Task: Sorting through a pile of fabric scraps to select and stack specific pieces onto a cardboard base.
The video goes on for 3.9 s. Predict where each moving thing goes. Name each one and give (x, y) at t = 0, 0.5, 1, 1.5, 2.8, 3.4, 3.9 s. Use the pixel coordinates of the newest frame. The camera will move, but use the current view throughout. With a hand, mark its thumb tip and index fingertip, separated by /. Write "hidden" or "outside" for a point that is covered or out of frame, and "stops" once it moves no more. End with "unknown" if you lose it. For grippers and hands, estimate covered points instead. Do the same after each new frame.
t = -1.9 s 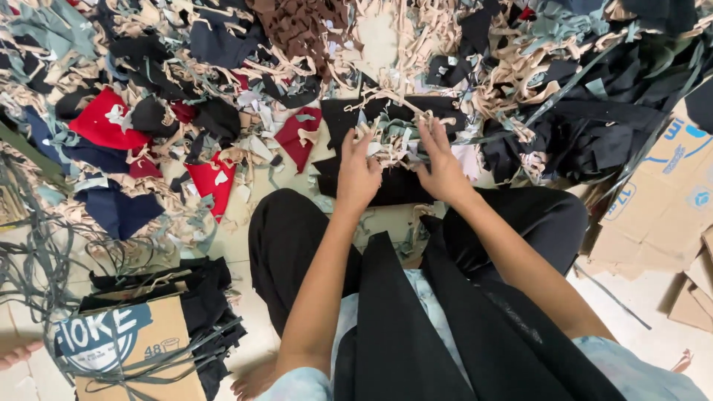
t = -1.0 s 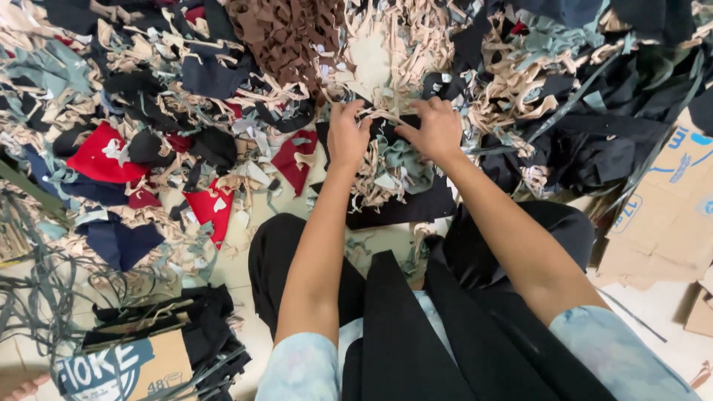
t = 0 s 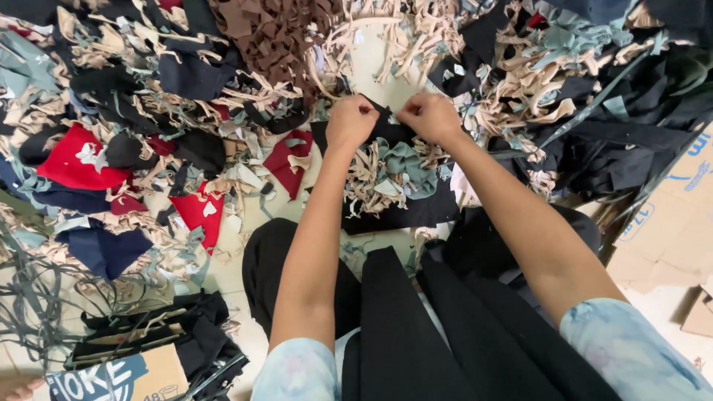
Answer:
bunch of beige and green fabric scraps: (396, 175) (396, 175) (396, 175) (402, 173) (399, 181) (405, 169) (421, 181)
left hand: (374, 112)/(375, 116) (434, 189)/(436, 158) (435, 188)/(433, 157) (390, 192)/(388, 183) (366, 170)/(347, 148) (407, 175)/(398, 148) (403, 147)/(403, 139)
right hand: (396, 113)/(405, 118) (460, 137)/(461, 103) (496, 169)/(487, 145) (428, 189)/(429, 166) (422, 161)/(444, 127) (398, 210)/(406, 175) (435, 151)/(437, 132)

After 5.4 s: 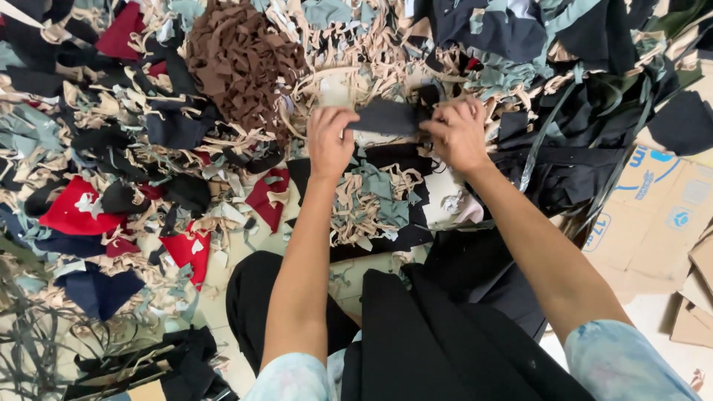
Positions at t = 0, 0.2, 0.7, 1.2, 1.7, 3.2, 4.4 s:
wide black fabric strip: (390, 117) (390, 133) (394, 134) (390, 136) (377, 235) (370, 247) (370, 247)
tapered black fabric piece: (486, 198) (486, 198) (486, 198) (486, 198) (486, 198) (484, 191) (454, 198)
left hand: (345, 125)/(356, 120) (336, 144)/(341, 142) (355, 124)/(349, 127) (330, 132)/(333, 129) (314, 229)/(310, 222) (466, 183)/(466, 173) (441, 199)/(436, 186)
right hand: (431, 128)/(425, 130) (430, 150)/(426, 134) (436, 119)/(439, 105) (444, 118)/(451, 120) (439, 210)/(454, 198) (481, 205)/(492, 195) (476, 208)/(482, 180)

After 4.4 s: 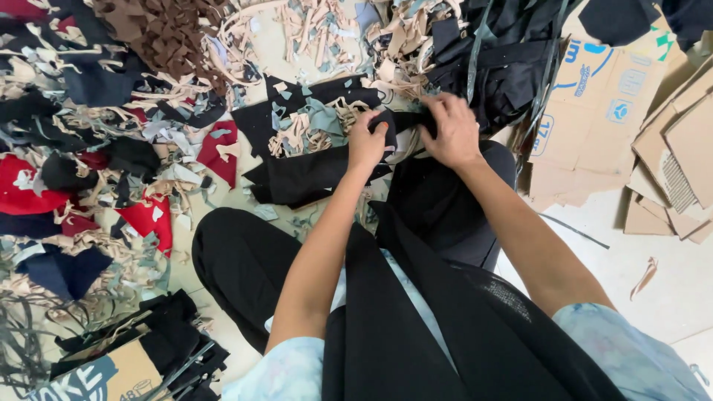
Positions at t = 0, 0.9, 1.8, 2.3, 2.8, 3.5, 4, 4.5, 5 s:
tapered black fabric piece: (399, 120) (288, 107) (297, 113) stops
small black fabric piece: hidden (415, 120) (415, 120) (414, 121) (414, 123) (316, 113) (311, 137) stops
left hand: (386, 124)/(381, 114) (259, 111)/(249, 107) (313, 137)/(299, 113) (354, 116)/(353, 112) (398, 110)/(393, 111) (297, 132)/(305, 124) (307, 157)/(296, 134) (318, 161)/(300, 139) (414, 78)/(420, 67)
right hand: (423, 129)/(423, 98) (326, 99)/(319, 99) (314, 133)/(307, 105) (389, 116)/(384, 102) (430, 102)/(428, 97) (350, 114)/(330, 116) (313, 164)/(310, 133) (317, 169)/(313, 138) (488, 62)/(479, 50)

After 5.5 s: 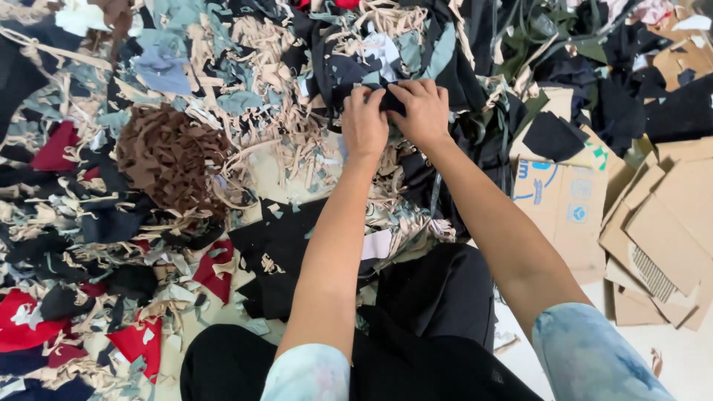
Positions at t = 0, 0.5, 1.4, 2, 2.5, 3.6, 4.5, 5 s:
long navy fabric piece: (373, 89) (379, 158) (277, 270) (261, 255) (283, 260) (293, 250) (313, 240) (300, 243)
left hand: (382, 112)/(381, 95) (374, 170)/(381, 154) (231, 294)/(242, 285) (212, 291)/(219, 271) (244, 285)/(241, 269) (332, 210)/(326, 218) (299, 258)/(293, 255) (301, 274)/(291, 253)
right hand: (393, 113)/(393, 90) (411, 166)/(411, 168) (328, 259)/(308, 265) (290, 266)/(270, 268) (284, 290)/(271, 267) (343, 253)/(343, 245) (365, 233)/(352, 233) (303, 268)/(297, 241)

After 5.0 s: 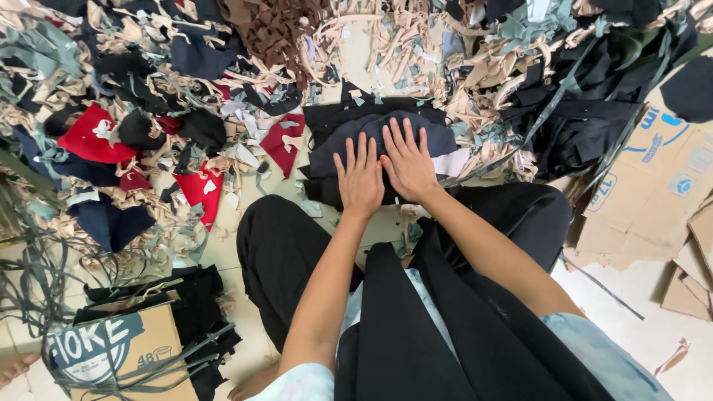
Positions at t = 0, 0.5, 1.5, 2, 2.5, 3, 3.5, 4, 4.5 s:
cardboard sheet with blue print: (648, 173) (648, 173) (648, 173) (648, 173) (662, 189) (648, 183) (485, 171) (392, 158) (378, 146)
left hand: (378, 163)/(373, 139) (383, 164)/(371, 140) (379, 159)/(365, 133) (535, 160)/(545, 149) (668, 135)/(692, 105) (672, 156)/(661, 145) (437, 168)/(423, 155) (329, 173)/(328, 164) (329, 164)/(323, 150)
right hand: (381, 157)/(383, 128) (379, 155)/(376, 129) (377, 153)/(371, 128) (532, 172)/(544, 151) (644, 235)/(641, 238) (636, 234)/(624, 239) (537, 190)/(555, 175) (469, 154)/(450, 136) (426, 150)/(434, 137)

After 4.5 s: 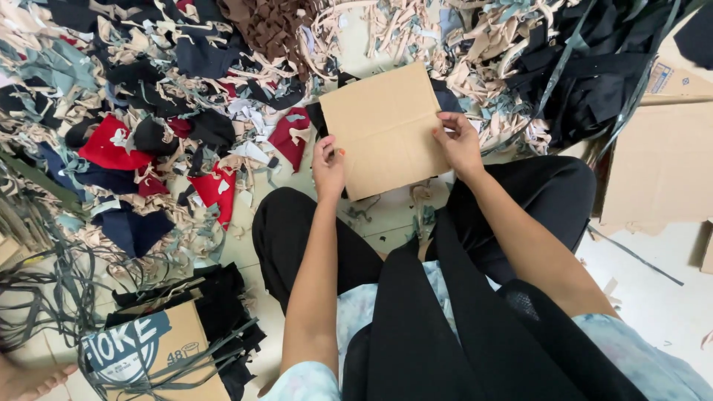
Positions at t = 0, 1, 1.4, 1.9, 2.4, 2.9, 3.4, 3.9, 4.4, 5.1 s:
crumpled navy fabric piece with clinging scraps: outside outside outside outside outside outside outside (469, 143) (451, 169) (423, 174)
left hand: (338, 153)/(331, 140) (384, 163)/(380, 135) (384, 168)/(382, 139) (384, 168)/(381, 139) (419, 77)/(416, 62) outside outside (470, 156)/(466, 164) (430, 179)/(426, 190) (394, 150)/(395, 153)
right hand: (435, 129)/(442, 116) (381, 158)/(381, 127) (381, 160)/(382, 130) (382, 160)/(382, 129) (435, 86)/(434, 73) outside outside (480, 135)/(468, 122) (451, 153)/(450, 145) (446, 190)/(456, 184)

